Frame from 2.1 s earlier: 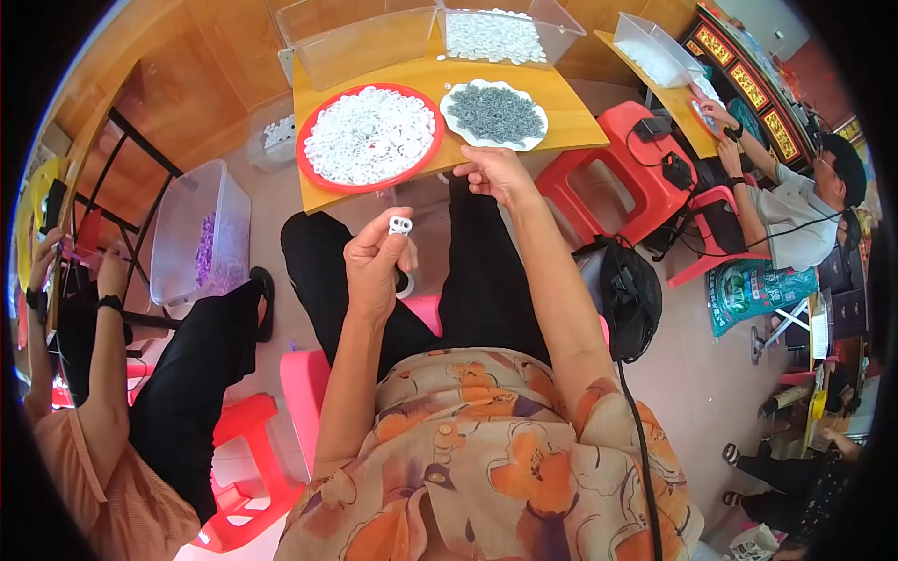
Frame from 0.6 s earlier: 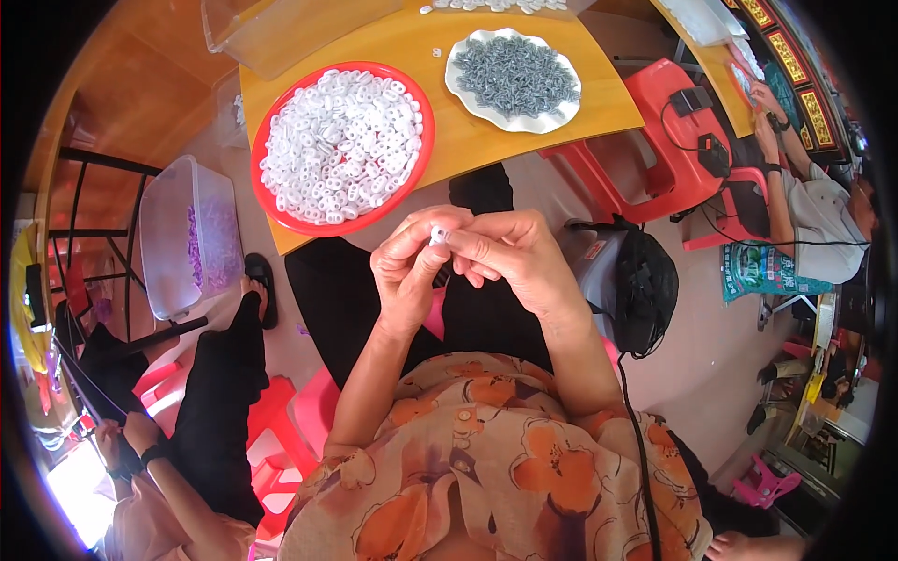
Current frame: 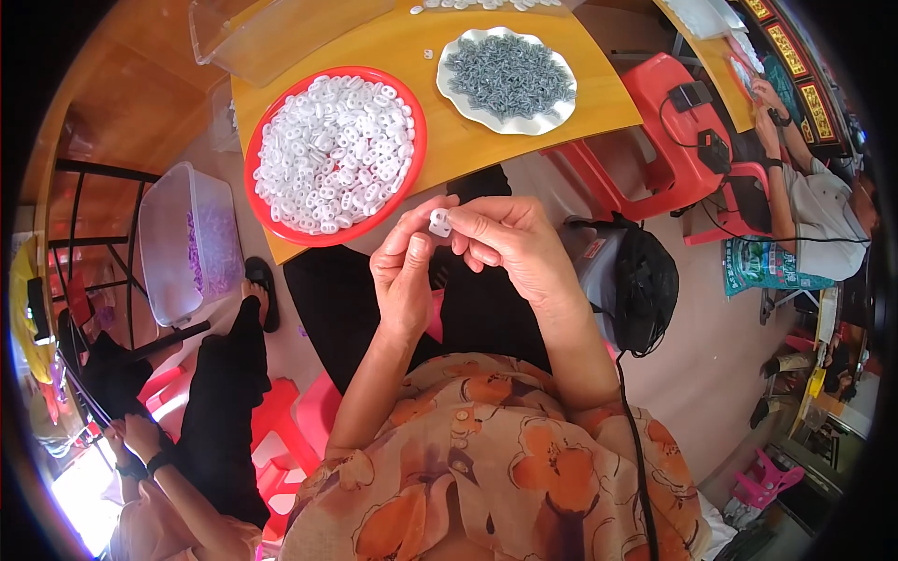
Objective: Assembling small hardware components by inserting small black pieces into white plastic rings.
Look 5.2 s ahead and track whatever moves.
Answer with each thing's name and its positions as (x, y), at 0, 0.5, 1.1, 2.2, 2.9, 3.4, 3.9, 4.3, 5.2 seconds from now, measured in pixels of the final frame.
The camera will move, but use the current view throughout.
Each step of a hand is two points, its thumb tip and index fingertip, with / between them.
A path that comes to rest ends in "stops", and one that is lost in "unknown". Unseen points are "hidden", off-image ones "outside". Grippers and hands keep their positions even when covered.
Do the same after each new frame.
white plastic ring piece with dark insert: (439, 222) (437, 214) (437, 206) (439, 230) (436, 235) (450, 207) (461, 185) (470, 169) (411, 212)
left hand: (431, 249)/(439, 217) (432, 240)/(434, 234) (421, 237)/(424, 232) (429, 250)/(430, 233) (436, 248)/(447, 222) (473, 164)/(471, 151) (466, 164)/(472, 159) (460, 184)/(468, 170) (415, 236)/(421, 203)
right hand: (457, 222)/(445, 239) (454, 224)/(447, 220) (458, 215)/(445, 220) (456, 242)/(448, 237) (451, 240)/(442, 246) (483, 166)/(483, 162) (479, 172)/(478, 164) (479, 187)/(474, 187) (430, 212)/(429, 226)

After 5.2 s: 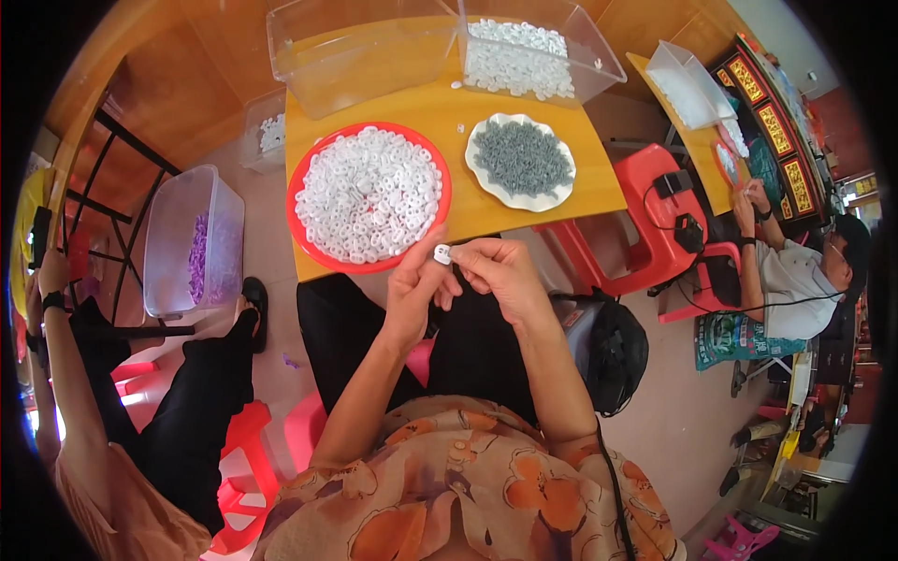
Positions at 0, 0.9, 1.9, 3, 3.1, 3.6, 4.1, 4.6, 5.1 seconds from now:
white plastic ring piece: hidden hidden hidden hidden hidden hidden hidden (408, 252) (408, 310)
small dark grey insert: hidden hidden hidden hidden hidden hidden hidden (457, 268) (443, 320)
left hand: (440, 275)/(448, 250) (436, 309)/(445, 301) (347, 202)/(349, 194) (375, 218)/(376, 211) (375, 218)/(377, 211) (374, 215)/(378, 210) (369, 200)/(368, 196) (403, 258)/(411, 266) (455, 404)/(467, 388)
right hand: (460, 255)/(457, 266) (482, 217)/(490, 209) (483, 266)/(482, 270) (479, 271)/(476, 263) (477, 272)/(474, 264) (477, 275)/(475, 266) (474, 280)/(471, 271) (466, 280)/(460, 264) (444, 382)/(435, 377)

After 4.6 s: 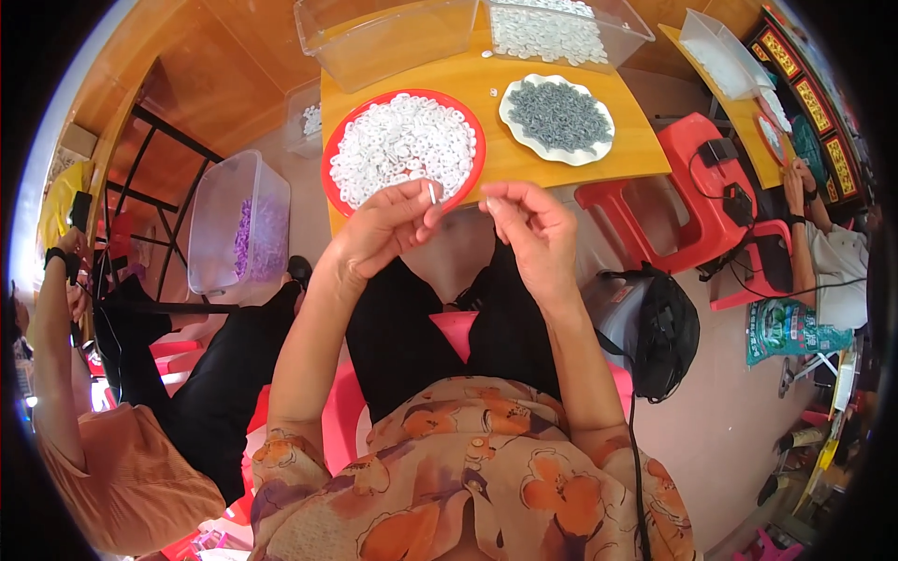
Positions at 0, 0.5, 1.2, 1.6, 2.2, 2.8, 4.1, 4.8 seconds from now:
white plastic ring piece: (432, 194) (429, 248) (426, 339) (424, 348) (430, 353) (440, 360) (433, 354) (405, 314)
small dark grey insert: (481, 205) (463, 253) (430, 342) (430, 370) (432, 375) (444, 378) (438, 361) (415, 313)
left hand: (426, 199)/(436, 208) (475, 349)/(490, 332) (421, 356)/(429, 337) (413, 358)/(416, 346) (420, 362)/(421, 348) (435, 375)/(435, 360) (425, 366)/(428, 351) (398, 328)/(401, 315)
right hand: (491, 218)/(485, 202) (452, 304)/(440, 294) (444, 352)/(445, 327) (455, 380)/(442, 366) (452, 381)/(438, 369) (459, 381)/(471, 387) (451, 370)/(471, 366) (447, 324)/(453, 299)

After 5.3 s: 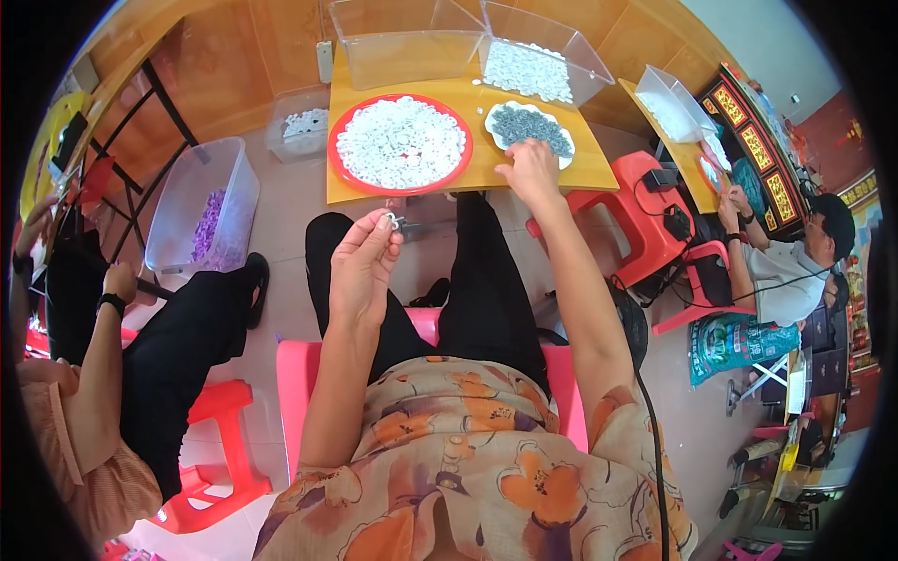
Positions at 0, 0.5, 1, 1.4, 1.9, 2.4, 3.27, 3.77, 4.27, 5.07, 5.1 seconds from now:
white plastic ring piece: (391, 222) (382, 214) (373, 213) (366, 210) (376, 212) (385, 215) (395, 219) (419, 227) (436, 251) (423, 241) (424, 239)
small dark grey insert: (401, 222) (390, 212) (380, 209) (374, 207) (385, 209) (392, 217) hidden hidden hidden hidden hidden
white plastic ring piece: hidden hidden hidden hidden (398, 186) (401, 204) (398, 212) (422, 220) (442, 244) (425, 237) (426, 235)
left hand: (385, 231)/(388, 224) (373, 229)/(376, 220) (364, 226)/(368, 219) (358, 223)/(362, 216) (368, 224)/(370, 216) (377, 226)/(377, 218) (384, 230)/(381, 222) (410, 241)/(405, 236) (436, 269)/(448, 236) (424, 256)/(439, 232) (426, 253)/(440, 229)
right hand: (508, 174)/(515, 166) (524, 164)/(522, 162) (417, 160)/(424, 155) (414, 161)/(416, 155) (407, 196)/(399, 199) (415, 217)/(404, 220) (411, 227)/(405, 225) (428, 237)/(421, 237) (452, 258)/(445, 257) (436, 252)/(428, 259) (437, 248)/(428, 256)

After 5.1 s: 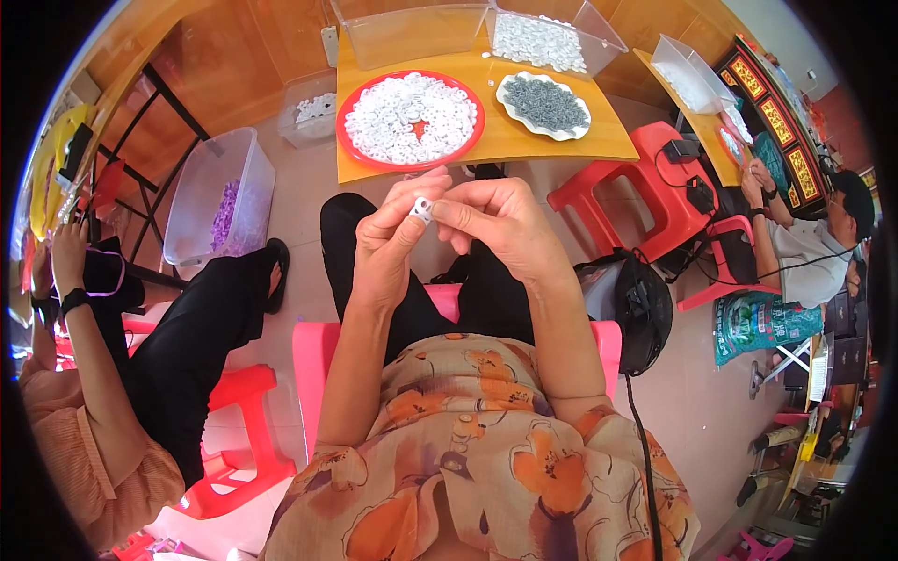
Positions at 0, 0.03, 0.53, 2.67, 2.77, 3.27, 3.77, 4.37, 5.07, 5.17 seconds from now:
white plastic ring piece: (421, 210) (422, 208) (498, 151) (506, 132) (506, 129) (476, 128) (506, 21) hidden hidden hidden
white plastic ring piece: (422, 206) (423, 204) (499, 150) (507, 131) (507, 128) (476, 127) (507, 20) hidden hidden hidden
left hand: (424, 226)/(437, 200) (426, 223)/(439, 197) (491, 170)/(491, 162) (501, 141)/(513, 134) (499, 139)/(512, 130) (473, 141)/(481, 129) (452, 151)/(458, 141) (425, 165)/(434, 163) (413, 160)/(419, 155) (410, 154)/(420, 149)
right hand: (434, 220)/(427, 228) (434, 216)/(427, 225) (503, 158)/(500, 163) (522, 135)/(520, 148) (520, 132)/(522, 148) (491, 126)/(489, 141) (522, 33)/(519, 42) (425, 121)/(422, 123) (422, 127)/(423, 126) (429, 140)/(423, 131)

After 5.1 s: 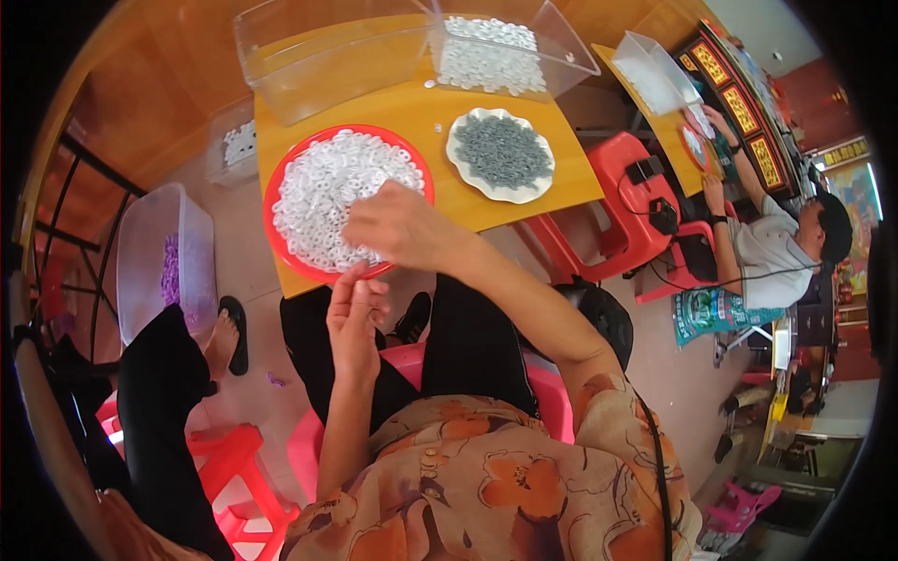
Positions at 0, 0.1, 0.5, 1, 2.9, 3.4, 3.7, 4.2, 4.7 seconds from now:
white plastic ring piece: hidden (358, 277) (400, 285) (443, 292) (441, 286) stops
left hand: (362, 294)/(368, 279) (358, 293)/(368, 279) (401, 298)/(408, 287) (438, 302)/(446, 293) (438, 297)/(445, 289) unknown
right hand: (366, 250)/(367, 246) (379, 286)/(370, 278) (439, 275)/(435, 264) (510, 165)/(516, 165) (502, 167)/(506, 167) (512, 164)/(512, 165) (510, 172)/(507, 172) (511, 169)/(509, 170) (501, 167)/(501, 165)

